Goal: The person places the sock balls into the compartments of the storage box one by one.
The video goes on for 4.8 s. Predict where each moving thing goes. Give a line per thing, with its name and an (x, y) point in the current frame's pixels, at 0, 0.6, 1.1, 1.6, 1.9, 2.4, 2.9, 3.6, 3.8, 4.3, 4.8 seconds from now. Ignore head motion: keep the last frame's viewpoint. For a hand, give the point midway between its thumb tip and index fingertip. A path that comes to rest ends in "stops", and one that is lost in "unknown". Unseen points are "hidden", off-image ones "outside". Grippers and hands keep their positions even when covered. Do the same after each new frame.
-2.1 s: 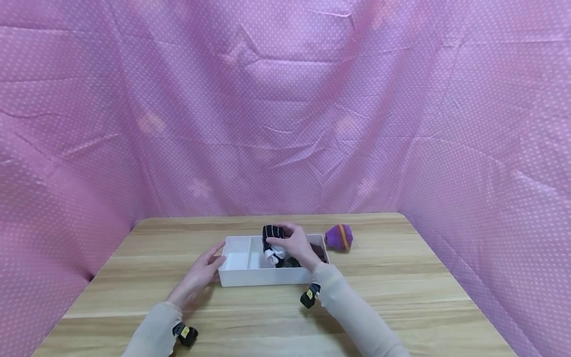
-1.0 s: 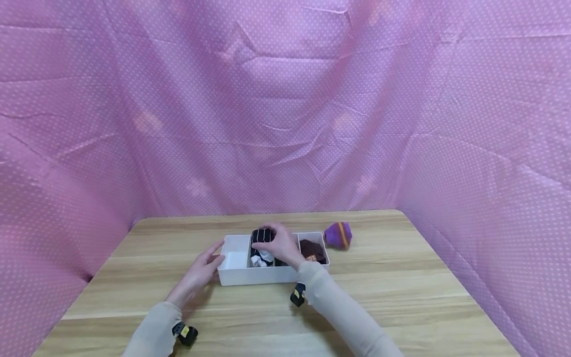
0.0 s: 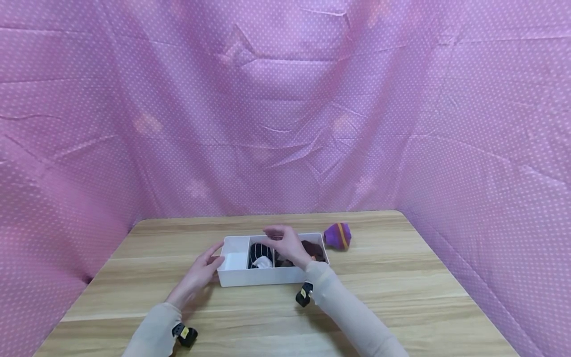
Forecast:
right hand: (259, 235) (275, 235) (284, 230) (294, 227) (302, 226) (323, 222) (335, 219) (333, 225) (335, 226) (331, 231) (327, 230)

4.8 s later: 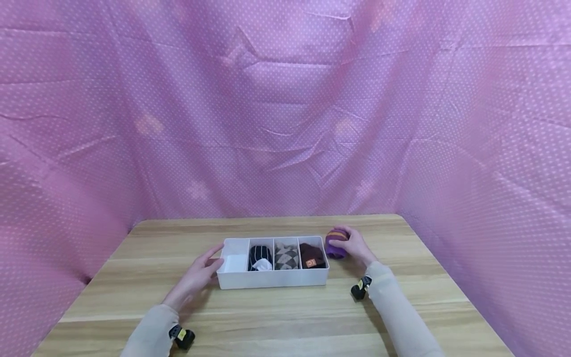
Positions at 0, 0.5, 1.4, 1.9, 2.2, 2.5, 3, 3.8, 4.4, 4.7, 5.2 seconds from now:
purple sock ball with orange stripe: (337, 243) (337, 242) (329, 226) (314, 226) (302, 230) (290, 233) (274, 243) (250, 245) (237, 244) (234, 249) (234, 255)
right hand: (328, 234) (329, 232) (326, 214) (311, 214) (297, 218) (283, 222) (267, 229) (240, 232) (228, 232) (224, 236) (222, 243)

